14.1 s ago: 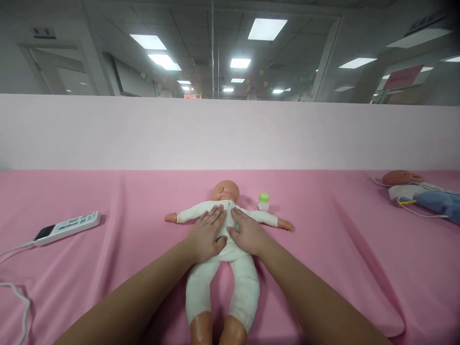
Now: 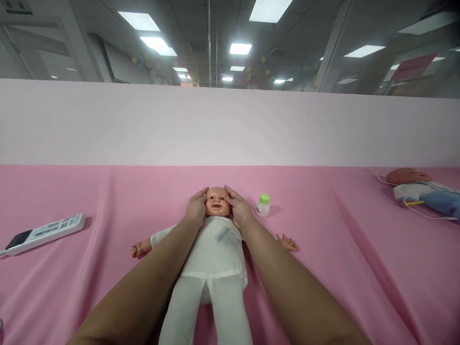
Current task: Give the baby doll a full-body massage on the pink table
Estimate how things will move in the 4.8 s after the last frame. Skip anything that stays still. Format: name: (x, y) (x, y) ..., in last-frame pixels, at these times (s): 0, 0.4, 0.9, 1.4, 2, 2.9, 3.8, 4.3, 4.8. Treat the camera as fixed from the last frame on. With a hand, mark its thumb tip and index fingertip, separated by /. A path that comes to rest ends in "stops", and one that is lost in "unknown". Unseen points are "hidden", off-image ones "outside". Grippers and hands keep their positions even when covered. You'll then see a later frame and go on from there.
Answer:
left hand: (209, 194)/(209, 188) (218, 194)/(212, 189) (212, 192)/(212, 189) (220, 195)/(215, 189) (211, 194)/(212, 189) (215, 194)/(212, 190) (208, 209)/(208, 202) (215, 213)/(210, 204) (212, 211)/(211, 206)
right hand: (225, 197)/(225, 186) (222, 193)/(225, 187) (227, 196)/(227, 187) (223, 196)/(228, 189) (227, 198)/(227, 186) (222, 197)/(226, 189) (224, 212)/(224, 200) (220, 218)/(225, 204) (227, 213)/(227, 203)

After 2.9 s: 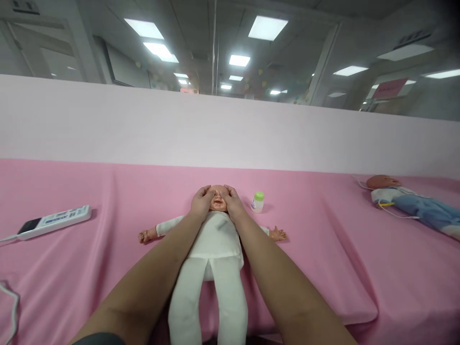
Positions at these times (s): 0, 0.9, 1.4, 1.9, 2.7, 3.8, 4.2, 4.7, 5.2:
left hand: (214, 191)/(212, 187) (208, 203)/(208, 198) (215, 206)/(210, 199) (212, 204)/(211, 200) (218, 206)/(214, 200) (217, 204)/(213, 201) (211, 207)/(211, 201) (221, 206)/(214, 201) (217, 206)/(216, 202)
right hand: (221, 193)/(224, 187) (223, 205)/(223, 196) (219, 209)/(223, 199) (226, 206)/(225, 198) (223, 208)/(227, 201) (225, 205)/(226, 199) (227, 208)/(226, 197) (223, 209)/(227, 202) (229, 207)/(228, 197)

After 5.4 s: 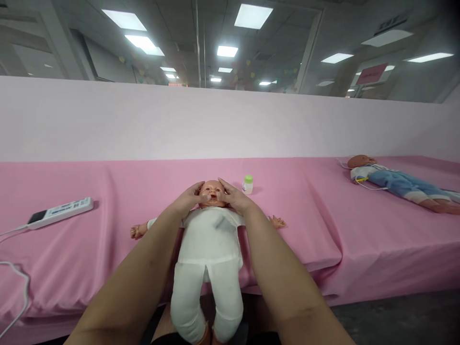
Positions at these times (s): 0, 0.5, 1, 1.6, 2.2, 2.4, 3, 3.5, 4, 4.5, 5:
left hand: (213, 197)/(213, 184) (213, 193)/(207, 183) (210, 190)/(205, 182) (211, 189)/(209, 188) (205, 185)/(207, 186) (204, 184)/(206, 189) (211, 191)/(209, 188) (207, 187)/(208, 186) (210, 188)/(208, 187) (209, 189)/(208, 186) (203, 184)/(207, 191)
right hand: (216, 194)/(219, 178) (212, 193)/(222, 178) (218, 189)/(218, 179) (213, 190)/(218, 180) (217, 188)/(217, 179) (220, 184)/(218, 180) (210, 195)/(217, 181) (218, 187)/(216, 182) (215, 188)/(216, 184) (213, 190)/(216, 183) (222, 184)/(217, 183)

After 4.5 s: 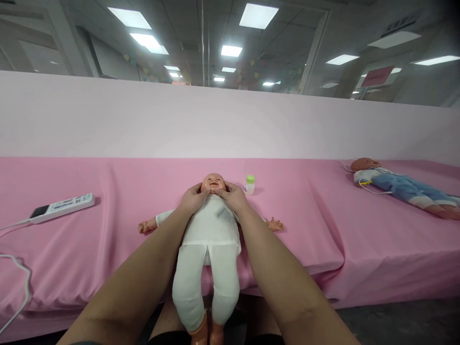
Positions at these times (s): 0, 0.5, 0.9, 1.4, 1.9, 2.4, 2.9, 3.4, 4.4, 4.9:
right hand: (215, 189)/(218, 183) (224, 184)/(219, 182) (214, 188)/(217, 183) (217, 187)/(217, 182) (220, 183)/(218, 184) (213, 191)/(219, 182) (219, 184)/(218, 182) (215, 188)/(220, 183) stops

